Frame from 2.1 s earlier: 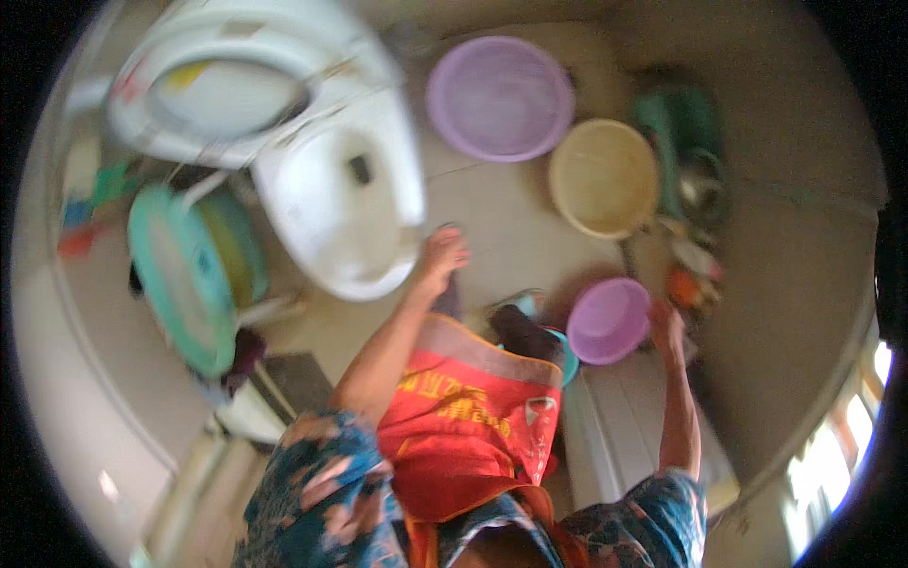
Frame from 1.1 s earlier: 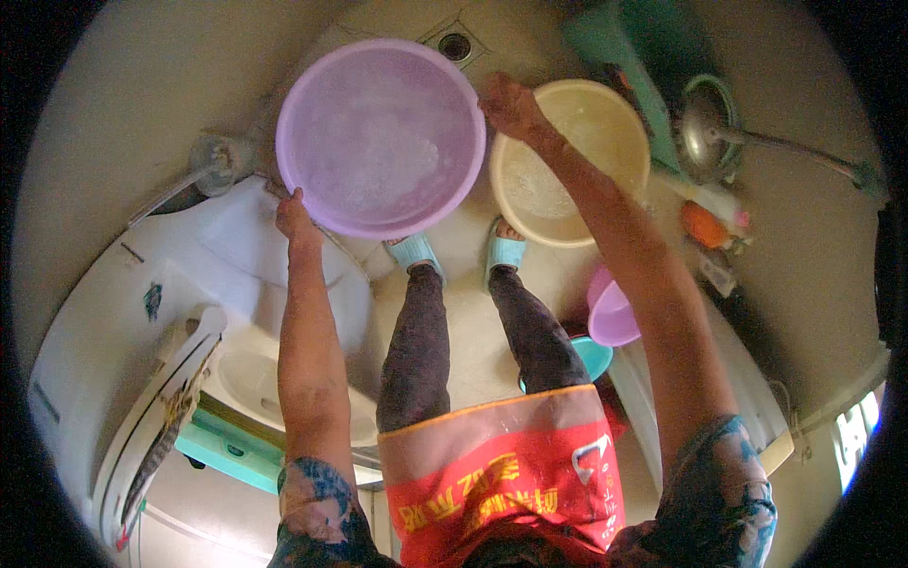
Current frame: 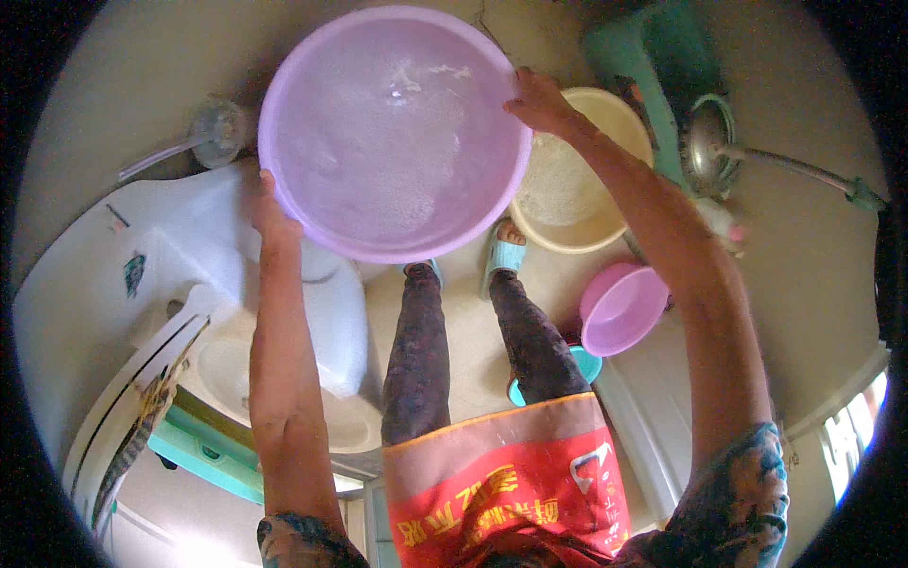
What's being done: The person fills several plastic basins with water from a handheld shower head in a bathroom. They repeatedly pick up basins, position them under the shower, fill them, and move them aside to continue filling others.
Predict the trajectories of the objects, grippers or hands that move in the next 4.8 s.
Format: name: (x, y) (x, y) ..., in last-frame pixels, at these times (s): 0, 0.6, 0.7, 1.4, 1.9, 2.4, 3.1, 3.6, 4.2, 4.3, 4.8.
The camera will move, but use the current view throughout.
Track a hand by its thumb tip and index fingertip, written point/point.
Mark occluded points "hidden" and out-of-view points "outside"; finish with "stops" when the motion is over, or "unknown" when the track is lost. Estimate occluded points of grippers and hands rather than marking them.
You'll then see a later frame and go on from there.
large lilac plastic basin: (394, 135) (438, 267) (439, 320) (292, 530) (226, 525) (211, 501) (203, 495) (182, 498) (167, 486) (178, 491) (147, 477)
left hand: (262, 169)/(276, 169) (291, 333)/(320, 312) (300, 374)/(327, 354) (285, 536)/(297, 526) (262, 542)/(263, 528) (234, 521)/(238, 511) (229, 503)/(230, 497) (219, 494)/(220, 488) (202, 458)/(201, 453) (203, 457)/(202, 452) (190, 479)/(188, 468)
right hand: (504, 108)/(516, 87) (629, 207)/(629, 148) (646, 256)/(638, 183) outside/(265, 555) (166, 520)/(159, 508) (158, 487)/(155, 480) (141, 486)/(144, 479) (122, 496)/(124, 488) (146, 532)/(142, 527) (150, 536)/(146, 531) unknown

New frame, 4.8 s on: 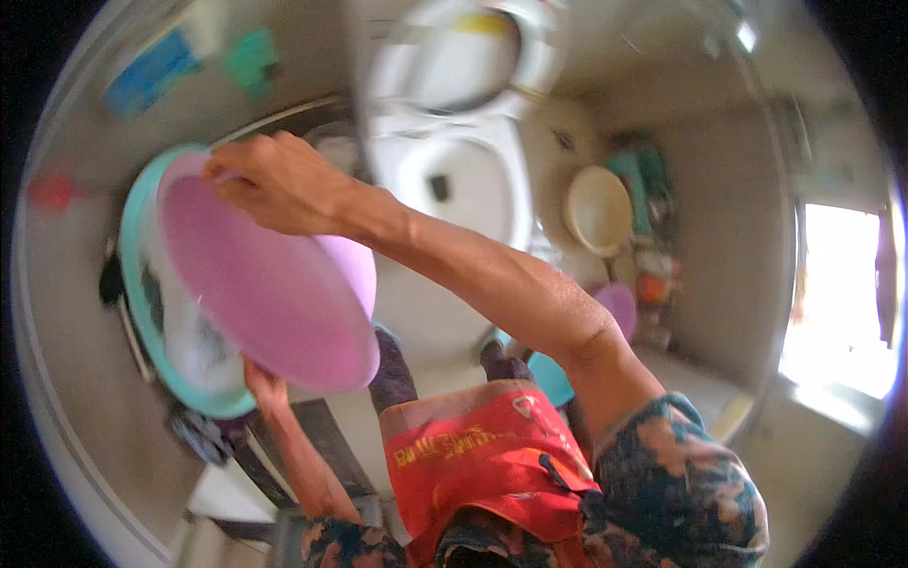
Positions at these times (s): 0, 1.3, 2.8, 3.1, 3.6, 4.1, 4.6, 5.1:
large lilac plastic basin: (270, 273) (569, 244) (545, 266) stops
left hand: (247, 354)/(257, 339) (508, 219)/(502, 215) (545, 181)/(540, 178) (549, 166)/(543, 165) (548, 181)/(544, 178) stops
right hand: (239, 200)/(228, 185) (600, 285)/(604, 281) (604, 250)/(614, 241) stops

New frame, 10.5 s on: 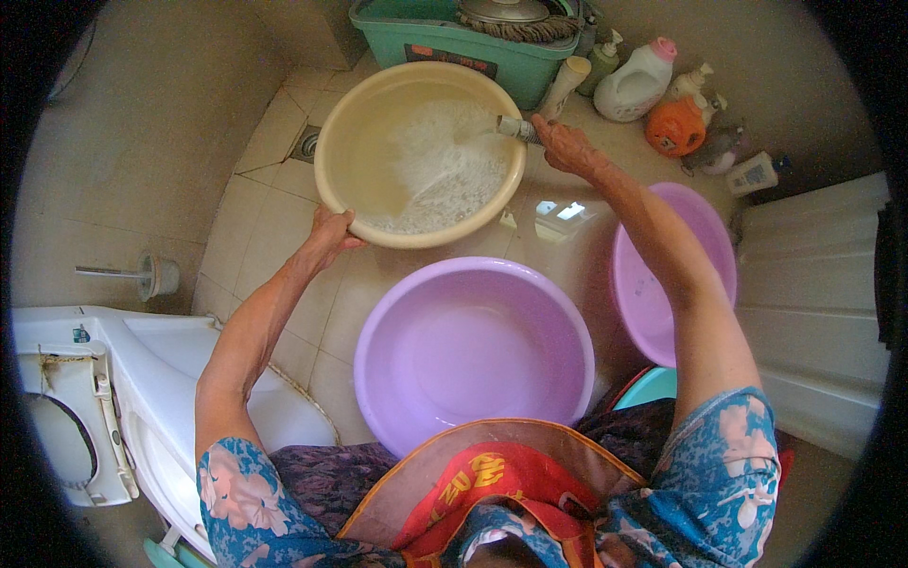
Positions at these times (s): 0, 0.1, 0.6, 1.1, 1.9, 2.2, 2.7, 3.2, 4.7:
large lilac plastic basin: (474, 361) (474, 361) (474, 361) (474, 361) (474, 361) (474, 361) (474, 361) (474, 361) (453, 204)
yellow plastic basin: (420, 155) (420, 155) (419, 154) (419, 154) (411, 155) (392, 155) (344, 179) (287, 221) (261, 209)
gray water hose with nozzle: (518, 128) (518, 128) (519, 129) (518, 129) (524, 134) (559, 163) (588, 285) (585, 293) (578, 160)
left hand: (351, 209)/(350, 201) (351, 208)/(350, 201) (351, 209)/(350, 201) (351, 207)/(349, 204) (344, 211)/(353, 217) (314, 190)/(317, 202) (260, 199)/(262, 213) (213, 250)/(216, 262) (347, 225)/(348, 219)
right hand: (549, 142)/(539, 126) (549, 141)/(539, 126) (550, 143)/(541, 127) (549, 144)/(539, 127) (550, 152)/(537, 129) (579, 182)/(565, 160) (603, 285)/(581, 263) (598, 288)/(578, 272) (588, 183)/(581, 159)

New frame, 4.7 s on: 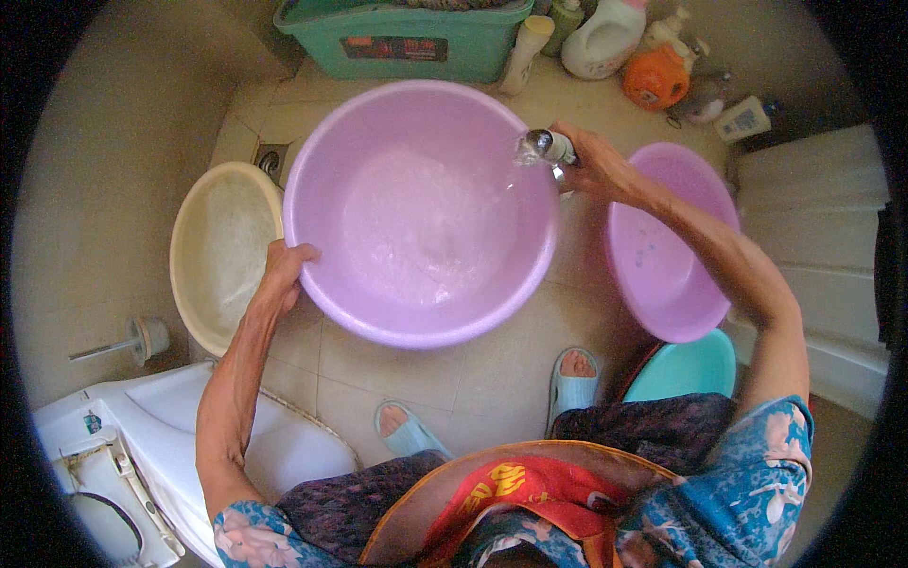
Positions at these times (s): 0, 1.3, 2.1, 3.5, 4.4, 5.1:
large lilac plastic basin: (421, 214) (372, 169) stops
yellow plastic basin: (227, 256) (222, 269) (223, 276) (218, 287) stops
gray water hose with nozzle: (550, 146) (506, 133) (501, 130) (491, 128) stops
left hand: (316, 253)/(317, 244) (289, 283)/(309, 290) (249, 337)/(259, 325) (309, 253)/(314, 252) stops
right hand: (564, 170)/(553, 145) (516, 157)/(508, 128) (523, 158)/(514, 133) (508, 154)/(499, 119) stops

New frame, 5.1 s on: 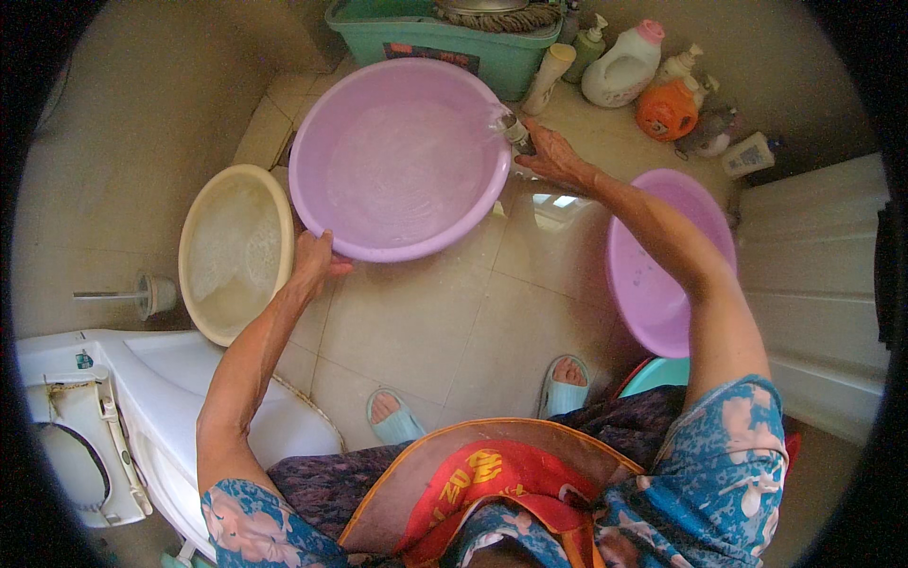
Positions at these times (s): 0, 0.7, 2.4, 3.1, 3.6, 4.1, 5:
right hand: (522, 159)/(522, 129) (525, 162)/(521, 131) (537, 143)/(521, 123) stops

